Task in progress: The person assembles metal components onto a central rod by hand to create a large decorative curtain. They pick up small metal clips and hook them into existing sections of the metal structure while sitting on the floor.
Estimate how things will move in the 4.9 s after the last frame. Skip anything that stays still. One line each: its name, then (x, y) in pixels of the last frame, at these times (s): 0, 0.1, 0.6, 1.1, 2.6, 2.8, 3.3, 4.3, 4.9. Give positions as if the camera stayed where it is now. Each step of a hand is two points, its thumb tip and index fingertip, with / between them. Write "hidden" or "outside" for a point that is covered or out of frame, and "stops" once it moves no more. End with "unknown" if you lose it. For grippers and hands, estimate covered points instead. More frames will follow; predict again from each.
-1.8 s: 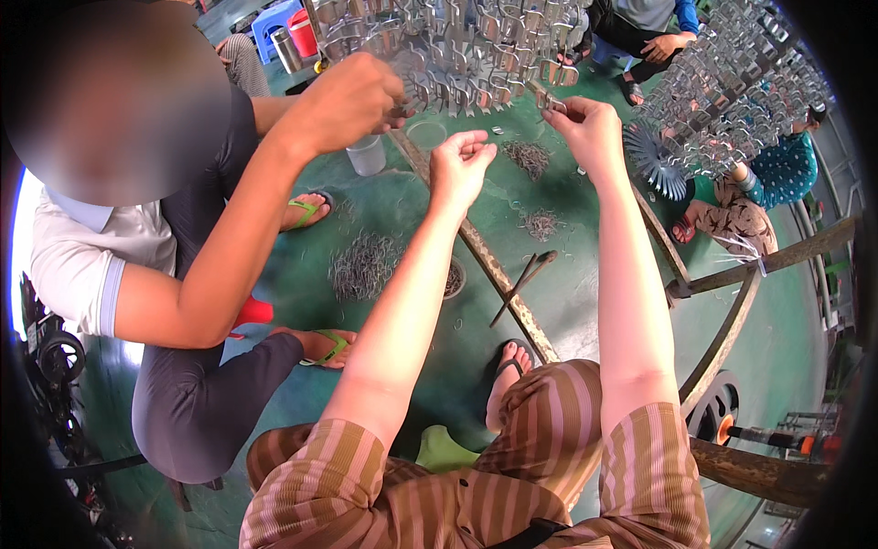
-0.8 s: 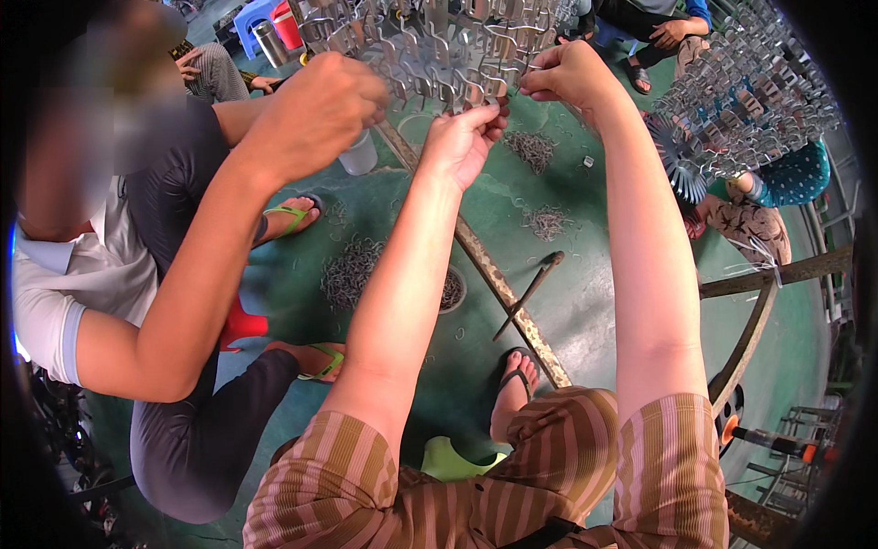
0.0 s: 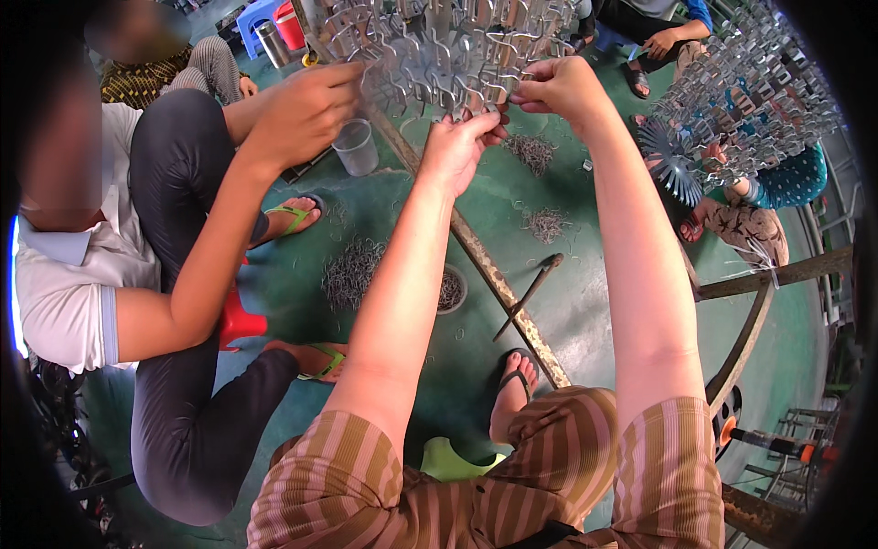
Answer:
strand of linked metal clips: (505, 55) (501, 52) (507, 50) (516, 43) (506, 15) (509, 13) (506, 13) outside outside
hanging cylindrical rack of metal clips: (442, 48) (438, 44) (438, 29) hidden hidden hidden hidden hidden hidden
left hand: (494, 114)/(499, 105) (492, 112)/(498, 104) (498, 118)/(505, 111) (507, 141)/(510, 140) (485, 92)/(503, 33) (494, 109)/(506, 46) (443, 183)/(446, 144) (543, 60)/(529, 1) outside
right hand: (515, 86)/(516, 82) (513, 84)/(514, 78) (530, 78)/(531, 69) (529, 57)/(544, 40) (517, 49)/(531, 46) (516, 49)/(530, 42) (520, 50)/(538, 45) (560, 16)/(565, 8) outside

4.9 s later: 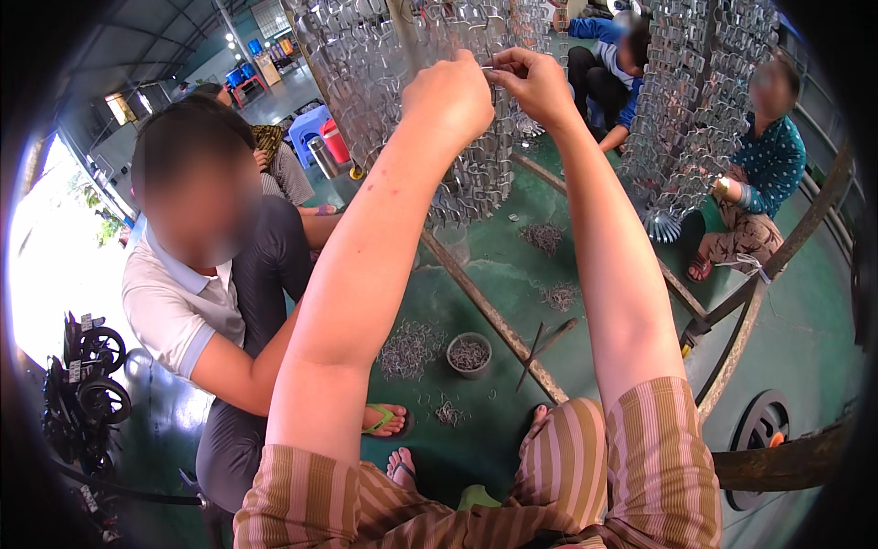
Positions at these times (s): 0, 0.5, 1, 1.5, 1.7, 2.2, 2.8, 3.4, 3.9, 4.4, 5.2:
strand of linked metal clips: (480, 82) (470, 65) (455, 50) (454, 42) (450, 44) (467, 30) (476, 27) (475, 25) (463, 18) (477, 18) (459, 7)
left hand: (462, 93)/(459, 63) (453, 101)/(454, 66) (420, 25)/outside (414, 22)/outside (409, 24)/outside (421, 33)/outside (406, 118)/(402, 58) (384, 178)/(381, 126) (389, 163)/(382, 115) (369, 204)/(367, 170) (323, 213)/(323, 180)
right hand: (484, 76)/(490, 64) (484, 62)/(493, 48) (464, 43)/(477, 34) (466, 47)/(477, 37) (459, 49)/(471, 41) outside outside outside outside outside outside

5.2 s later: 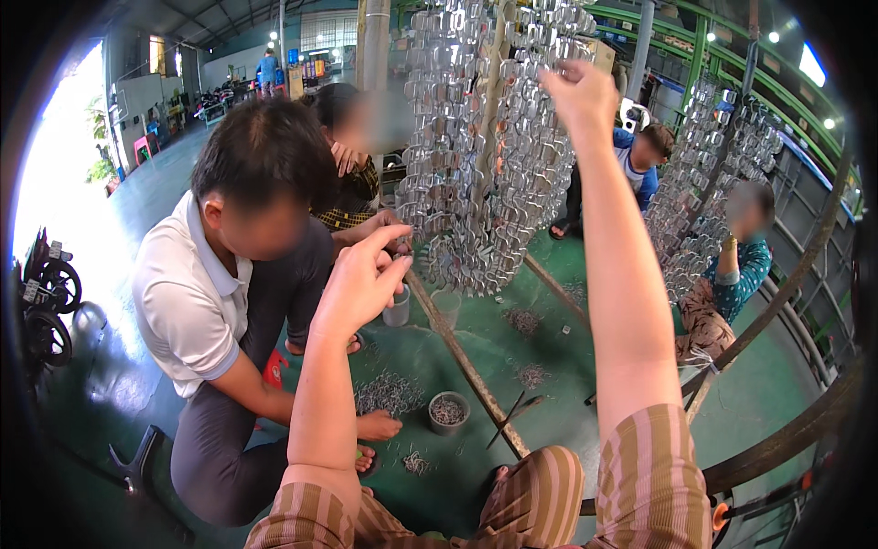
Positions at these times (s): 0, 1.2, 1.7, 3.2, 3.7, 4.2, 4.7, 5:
strand of linked metal clips: (546, 130) (536, 135) (519, 147) (544, 186) (546, 190) hidden hidden hidden
left hand: (405, 263)/(407, 234) (381, 248)/(386, 218) (385, 251)/(390, 223) (393, 273)/(396, 244) (391, 277)/(394, 248) (400, 283)/(401, 255) (391, 280)/(391, 242) (386, 280)/(385, 241)
right hand: (544, 69)/(565, 64) (536, 98)/(550, 96) (516, 105)/(533, 95) (553, 178)/(559, 178) (564, 183)/(569, 184) (581, 279)/(580, 279) (507, 350)/(509, 348) (511, 352)/(514, 350)

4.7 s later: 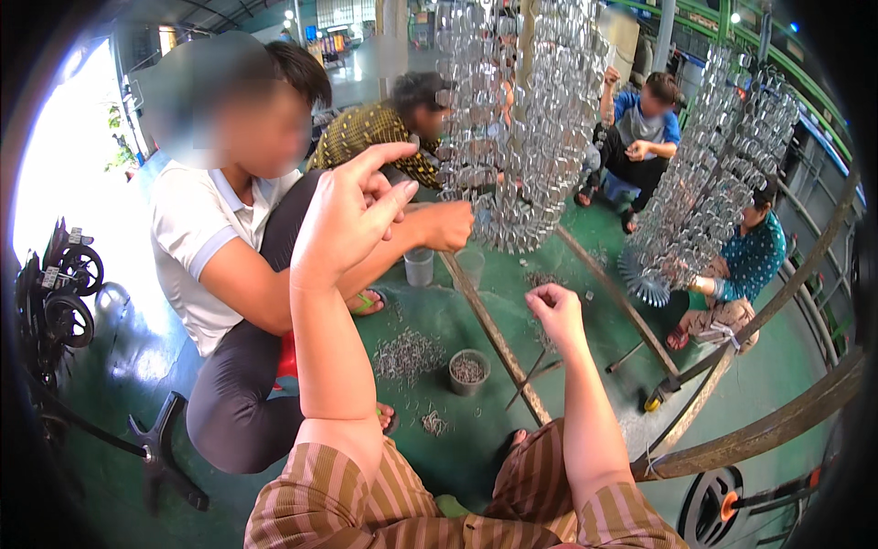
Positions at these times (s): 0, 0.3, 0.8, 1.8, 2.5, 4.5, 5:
hanging cylindrical rack of metal clips: (519, 121) (519, 121) (519, 121) (515, 118) (507, 107) (515, 84) (527, 85)
left hand: (410, 190)/(412, 156) (406, 188)/(406, 152) (434, 182)/(434, 151) (482, 71)/(459, 61) (460, 70)/(444, 71) outside outside
right hand: (529, 297)/(532, 297) (533, 299)/(536, 298) (548, 291)/(551, 290) (524, 300)/(531, 297) (525, 300)/(533, 296) unknown

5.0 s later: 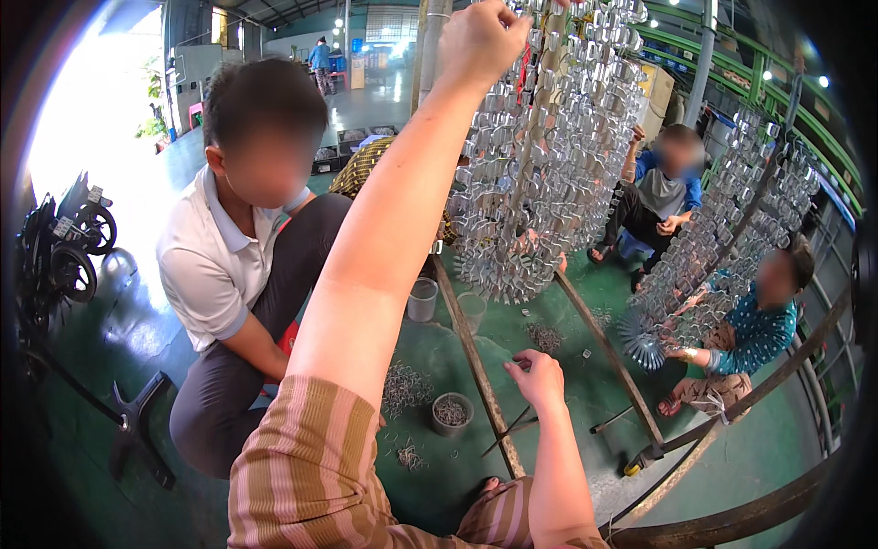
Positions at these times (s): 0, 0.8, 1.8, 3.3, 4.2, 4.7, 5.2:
hanging cylindrical rack of metal clips: (539, 151) (527, 164) (542, 207) stops
left hand: (534, 19)/(516, 22) (468, 118)/(466, 110) (463, 144)/(450, 142) (514, 334)/(512, 330) (505, 328)/(502, 324) stops

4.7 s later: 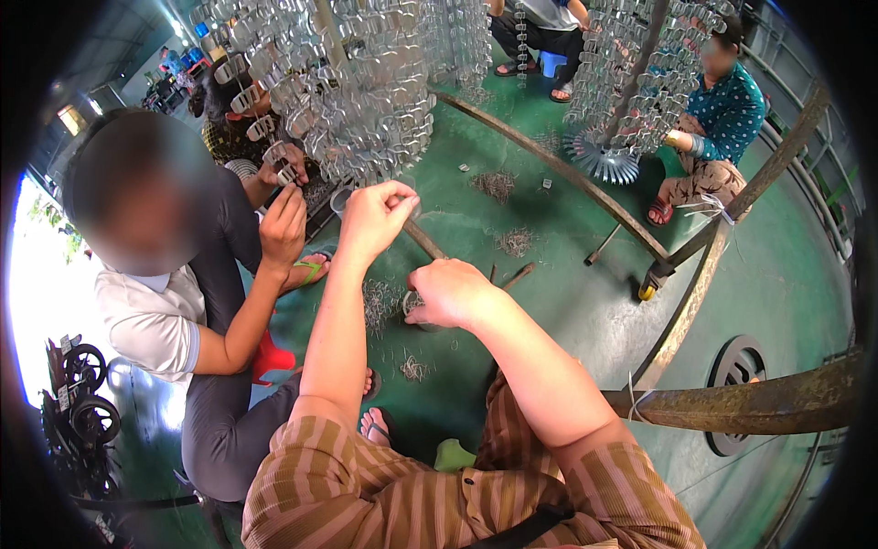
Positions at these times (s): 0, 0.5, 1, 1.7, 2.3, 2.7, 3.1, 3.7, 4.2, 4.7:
left hand: (413, 202)/(409, 196) (415, 206)/(410, 201) (411, 206)/(405, 200) (388, 204)/(383, 200) (373, 329)/(372, 330) (365, 348)/(367, 349) (375, 349)/(376, 354) (372, 349)/(374, 353) (384, 345)/(379, 345) (379, 347)/(373, 347)
right hand: (418, 322)/(426, 296) (420, 322)/(425, 295) (422, 323)/(422, 294) (441, 301)/(453, 275) (479, 191)/(493, 204) (475, 196)/(488, 206) (427, 262)/(443, 254) (436, 264)/(451, 249) (433, 260)/(449, 248) (420, 260)/(438, 246)

